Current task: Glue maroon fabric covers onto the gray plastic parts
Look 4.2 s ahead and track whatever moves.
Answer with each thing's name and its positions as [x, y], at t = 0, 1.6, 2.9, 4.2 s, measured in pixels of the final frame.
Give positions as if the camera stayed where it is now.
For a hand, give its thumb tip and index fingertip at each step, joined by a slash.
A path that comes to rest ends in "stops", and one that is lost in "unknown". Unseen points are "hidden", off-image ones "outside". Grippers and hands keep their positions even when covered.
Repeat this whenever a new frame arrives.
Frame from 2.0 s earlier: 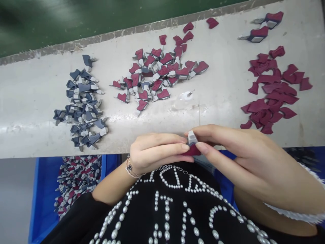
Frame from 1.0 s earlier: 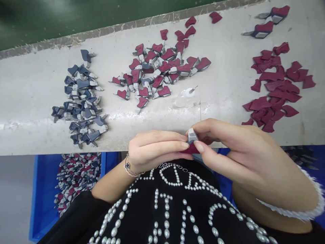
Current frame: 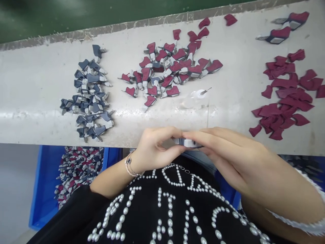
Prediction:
clear glue bottle: [197, 96] [197, 96] [197, 96] [278, 44]

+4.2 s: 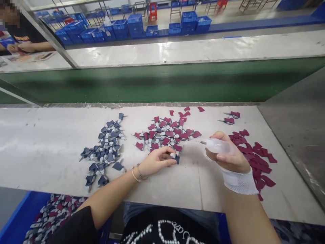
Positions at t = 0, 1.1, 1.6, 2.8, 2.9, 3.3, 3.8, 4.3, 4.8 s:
clear glue bottle: [218, 146] [198, 139] [177, 97] [204, 112] [203, 107] [196, 102] [224, 134] [209, 154] [203, 156]
gray plastic part: [175, 157] [146, 141] [185, 168] [147, 170] [136, 167] [142, 148] [168, 143] [178, 158] [178, 161]
maroon fabric cover: [187, 114] [187, 114] hidden [202, 121] stops
left hand: [177, 159]/[176, 154] [142, 138]/[137, 129] [186, 170]/[186, 165] [150, 170]/[151, 167] [140, 166]/[141, 164] [144, 147]/[144, 147] [166, 141]/[168, 140] [180, 165]/[179, 156] [181, 168]/[180, 158]
right hand: [214, 154]/[207, 141] [200, 138]/[193, 140] [181, 90]/[171, 97] [203, 106]/[198, 109] [202, 101]/[196, 105] [197, 97]/[193, 98] [221, 139]/[212, 127] [190, 157]/[194, 150] [184, 157]/[189, 153]

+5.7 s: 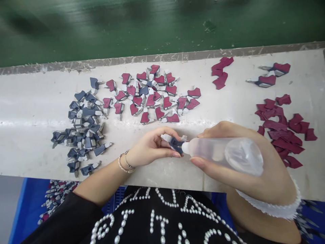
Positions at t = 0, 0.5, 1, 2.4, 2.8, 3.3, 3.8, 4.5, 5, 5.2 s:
clear glue bottle: [224, 153] [226, 154] [233, 157] hidden [201, 134] [204, 139] stops
gray plastic part: [175, 144] [175, 146] [174, 143] [173, 155] [174, 148] [176, 149] [175, 149] [179, 149] [179, 152] [181, 154]
maroon fabric cover: hidden hidden hidden hidden hidden hidden [239, 138] [191, 164] [182, 157] [182, 158]
left hand: [181, 156]/[179, 141] [181, 158]/[179, 142] [178, 155]/[173, 138] [179, 172]/[171, 149] [181, 160]/[171, 145] [182, 159]/[172, 145] [182, 158]/[173, 145] [182, 159]/[177, 149] [185, 161]/[179, 152] [189, 167]/[181, 156]
right hand: [190, 155]/[200, 150] [189, 156]/[201, 151] [196, 159]/[213, 161] unknown

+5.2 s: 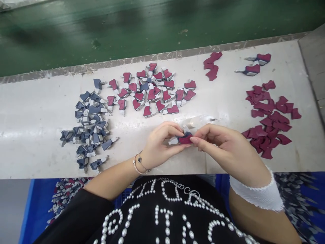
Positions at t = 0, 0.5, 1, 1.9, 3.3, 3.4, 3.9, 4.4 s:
gray plastic part: [183, 137] [188, 142] [188, 145] [190, 149] [191, 149] [191, 148] [186, 146] [185, 139]
maroon fabric cover: [185, 140] [189, 146] [188, 149] [189, 154] [188, 155] [188, 155] [186, 149] [187, 144]
left hand: [191, 147]/[184, 138] [194, 158]/[186, 146] [194, 160]/[185, 149] [192, 165]/[186, 153] [191, 164]/[185, 153] [191, 164]/[185, 153] [191, 161]/[182, 148] [189, 152]/[184, 137]
right hand: [190, 137]/[194, 143] [194, 140]/[192, 140] [194, 144]/[186, 145] [196, 151]/[186, 149] [196, 151]/[194, 153] [196, 150]/[194, 153] [194, 152]/[183, 140] [194, 146]/[180, 134]

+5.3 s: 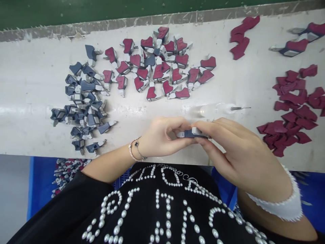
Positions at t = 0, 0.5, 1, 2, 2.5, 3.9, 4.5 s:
clear glue bottle: [216, 110] [216, 110] [216, 110] [212, 110] [264, 141] [275, 91] [277, 105]
gray plastic part: [192, 134] [196, 141] hidden hidden hidden hidden hidden
gray plastic part: [91, 52] [91, 52] [91, 52] [86, 47] [82, 44] [179, 106] [185, 118]
left hand: [202, 143]/[189, 138] [198, 156]/[196, 148] [133, 63]/[119, 49] [102, 54]/[95, 45] [78, 28]/[83, 22] [184, 111]/[187, 103] [199, 136]/[191, 116]
right hand: [202, 139]/[190, 132] [203, 145]/[185, 136] [183, 49]/[183, 51] [203, 107]/[201, 98] [252, 135]/[236, 114] [230, 121]/[227, 93] [211, 118]/[224, 106]

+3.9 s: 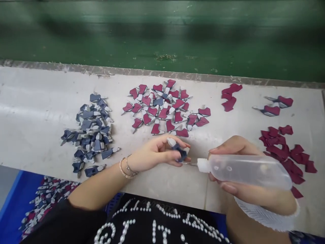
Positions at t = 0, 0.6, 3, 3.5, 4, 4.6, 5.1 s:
clear glue bottle: [246, 171] [246, 187] hidden hidden hidden [220, 152] [209, 149]
gray plastic part: [179, 151] [183, 163] [185, 160] [183, 157] [180, 156] [184, 162] [181, 156]
left hand: [183, 158]/[186, 148] [194, 185]/[189, 162] [191, 178]/[194, 150] [191, 175]/[191, 147] [185, 175]/[181, 149] [190, 183]/[185, 158] [188, 171]/[184, 151]
right hand: [219, 181]/[217, 156] [204, 177]/[214, 168] unknown

